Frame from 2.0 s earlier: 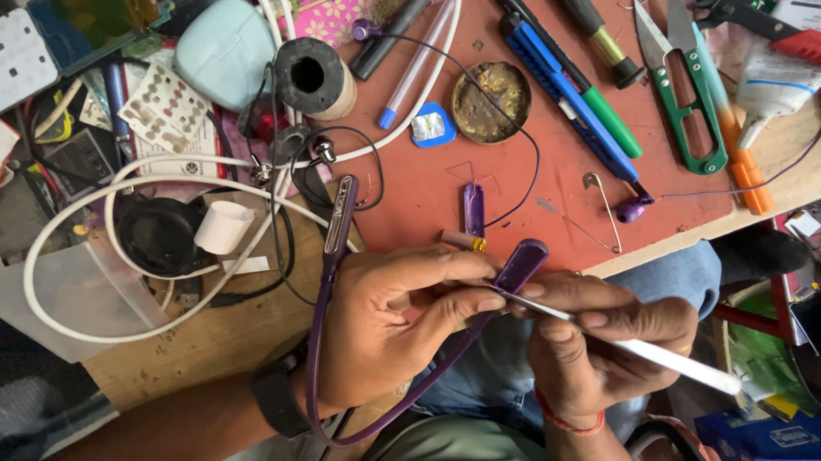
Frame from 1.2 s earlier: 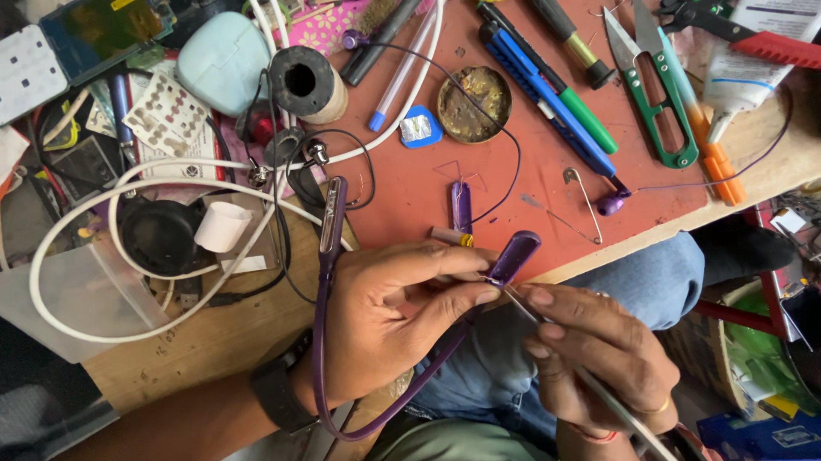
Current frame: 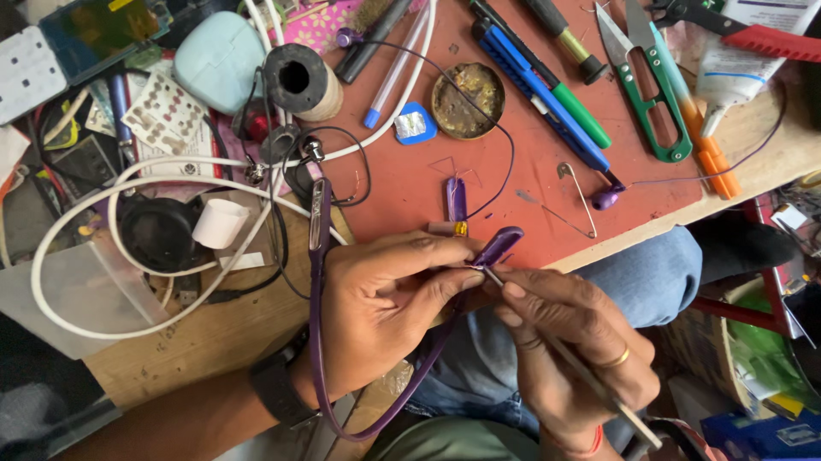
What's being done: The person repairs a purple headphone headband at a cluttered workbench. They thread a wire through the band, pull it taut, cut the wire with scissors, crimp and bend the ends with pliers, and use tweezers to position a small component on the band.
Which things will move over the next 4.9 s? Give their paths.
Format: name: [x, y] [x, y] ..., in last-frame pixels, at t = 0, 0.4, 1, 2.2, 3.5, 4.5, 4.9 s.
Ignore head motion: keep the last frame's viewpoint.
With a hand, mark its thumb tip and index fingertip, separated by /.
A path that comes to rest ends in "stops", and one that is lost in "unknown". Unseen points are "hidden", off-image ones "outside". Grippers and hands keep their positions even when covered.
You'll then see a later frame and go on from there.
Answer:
purple neckband headphone band: [353, 437] [346, 438] [325, 429] [372, 448] [356, 428] [369, 446] [354, 432]
metal tweezers: [573, 360] [582, 334] [615, 308] [668, 287] [648, 326] [589, 299] [596, 280]
left hand: [461, 272]/[473, 248] [466, 278]/[475, 260] [469, 302]/[483, 273] [437, 245]/[456, 220] [474, 270]/[486, 231] [466, 306]/[486, 280] [459, 277]/[479, 247]
right hand: [500, 298]/[518, 294] [514, 295]/[524, 287] [539, 315]/[536, 305] [572, 260]/[589, 261] [577, 284]/[591, 247] [571, 296]/[589, 274] [584, 270]/[589, 255]

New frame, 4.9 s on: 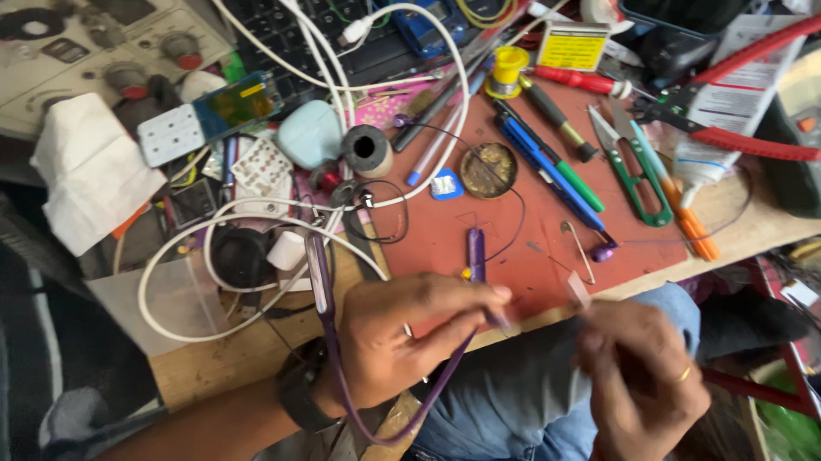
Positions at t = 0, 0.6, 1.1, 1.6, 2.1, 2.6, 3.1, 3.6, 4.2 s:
purple neckband headphone band: [382, 442] [382, 436] outside outside [392, 454] [386, 447] [388, 443] [388, 448] [391, 456]
metal tweezers: [600, 330] [557, 354] [540, 349] [545, 359] [647, 231] [611, 194] stops
open safety pin: [581, 252] [581, 252] [581, 252] [581, 252] [581, 252] [581, 258] [533, 315] stops
left hand: [478, 315]/[496, 288] [462, 290]/[477, 262] [474, 305]/[479, 285] [474, 303]/[477, 281] [455, 282]/[462, 259] [472, 299]/[481, 270] [474, 299]/[489, 271] [485, 303]/[497, 280] [488, 305]/[496, 283]
right hand: [589, 321]/[593, 307] [524, 343]/[540, 319] [519, 337]/[522, 325] [513, 320]/[532, 315] [642, 240]/[660, 219] [581, 283]/[598, 260] [524, 328]/[541, 319] [512, 328]/[533, 320] [517, 319]/[530, 312]

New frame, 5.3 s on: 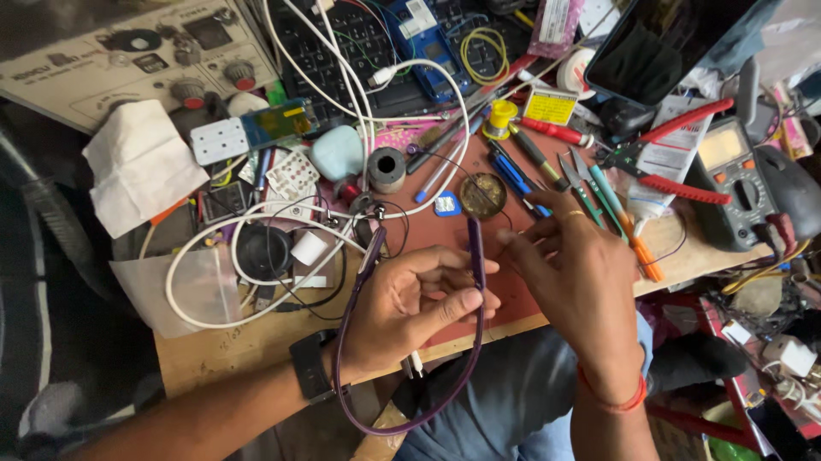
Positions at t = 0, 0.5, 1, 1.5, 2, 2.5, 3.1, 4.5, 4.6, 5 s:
purple neckband headphone band: [382, 432] [383, 432] [396, 420] [411, 435] [395, 429] [359, 434] [355, 436] [359, 442] [358, 443] hidden
thin dark wire with copper ends: hidden hidden hidden hidden hidden [482, 288] [474, 332] [492, 296] [492, 296] [465, 301]
red-handled cutting pliers: [644, 159] [644, 159] [644, 159] [644, 159] [644, 159] [644, 159] [644, 159] [588, 378] [580, 382] [610, 400]
left hand: [473, 301]/[490, 271] [492, 321]/[502, 294] [503, 324]/[514, 286] [502, 320]/[495, 244] [471, 283]/[446, 248] [479, 317]/[490, 310] [461, 299]/[471, 294] [477, 311]/[485, 302] [478, 312]/[487, 302] [444, 314]/[451, 305]
right hand: [512, 234]/[531, 202] [551, 197]/[572, 176] [415, 204]/[410, 205] [422, 195]/[425, 190] [715, 222]/[740, 233] [489, 332]/[495, 317] [482, 373]/[485, 364] [572, 415]/[578, 335] [533, 427]/[581, 336] outside/[573, 365]

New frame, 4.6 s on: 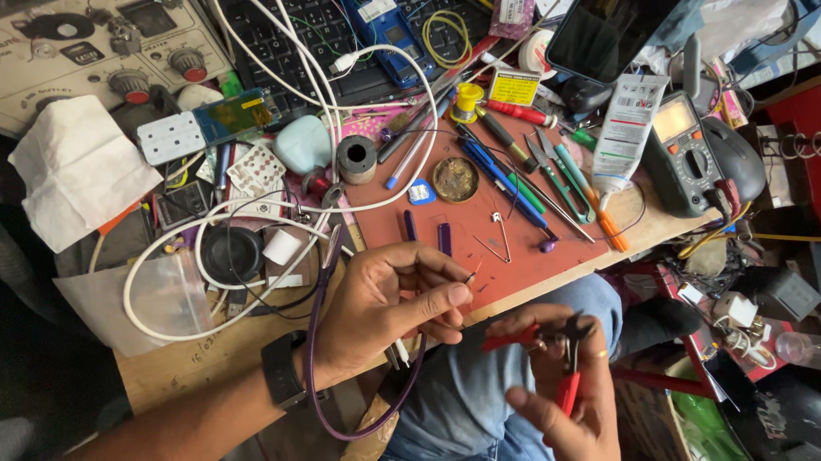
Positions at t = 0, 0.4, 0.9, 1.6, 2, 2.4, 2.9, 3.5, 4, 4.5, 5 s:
thin dark wire with copper ends: [468, 278] [442, 286] [451, 286] [466, 285] stops
red-handled cutting pliers: [559, 351] [583, 365] [564, 408] [502, 308] [501, 308] [503, 306] [504, 309] [511, 315] [503, 307] stops
left hand: [457, 294]/[464, 284] [422, 301]/[428, 291] unknown
right hand: [517, 400]/[556, 308] [548, 430]/[549, 338] [514, 415]/[526, 333] [491, 328]/[518, 285] [493, 327]/[518, 285] [506, 326]/[526, 281] [516, 330]/[526, 288] [520, 338]/[526, 298] [512, 330]/[530, 287] stops

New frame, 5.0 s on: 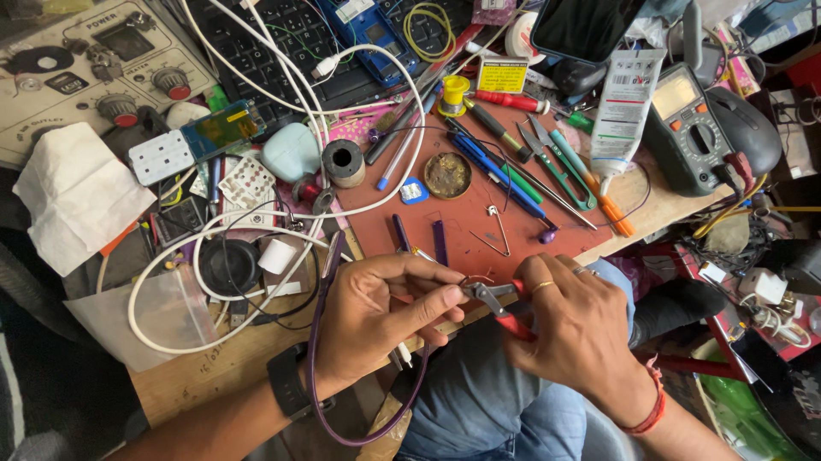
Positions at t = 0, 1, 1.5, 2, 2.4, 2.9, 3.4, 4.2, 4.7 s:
purple neckband headphone band: [353, 443] [349, 443] [369, 438] [378, 437] [352, 444] stops
red-handled cutting pliers: [504, 302] [566, 258] [629, 126] [598, 128] stops
green thread snips: [558, 165] [558, 165] [558, 165] [553, 154] [583, 252] [530, 313] [507, 300] stops
right hand: [513, 322]/[530, 282] [584, 283]/[586, 220] [592, 157]/[656, 94] [567, 184]/[583, 179] [582, 274]/[609, 227] [512, 319]/[511, 292] [499, 310]/[509, 302] [508, 307]/[507, 307] [499, 310]/[507, 307]

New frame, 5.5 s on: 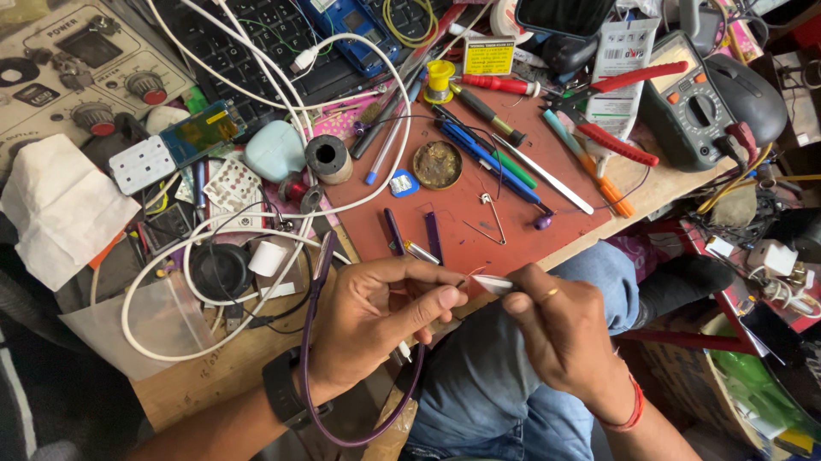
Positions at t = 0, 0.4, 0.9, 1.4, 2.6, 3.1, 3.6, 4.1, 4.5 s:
left hand: [446, 294]/[461, 282] [444, 295]/[462, 283] [446, 296]/[462, 284] [447, 297]/[461, 286] [449, 311]/[458, 291] stops
right hand: [507, 295]/[507, 289] [494, 302]/[500, 294] [491, 297]/[503, 285] [496, 295]/[504, 287] [499, 305]/[504, 293] [496, 308]/[508, 307] [500, 309]/[505, 295] stops

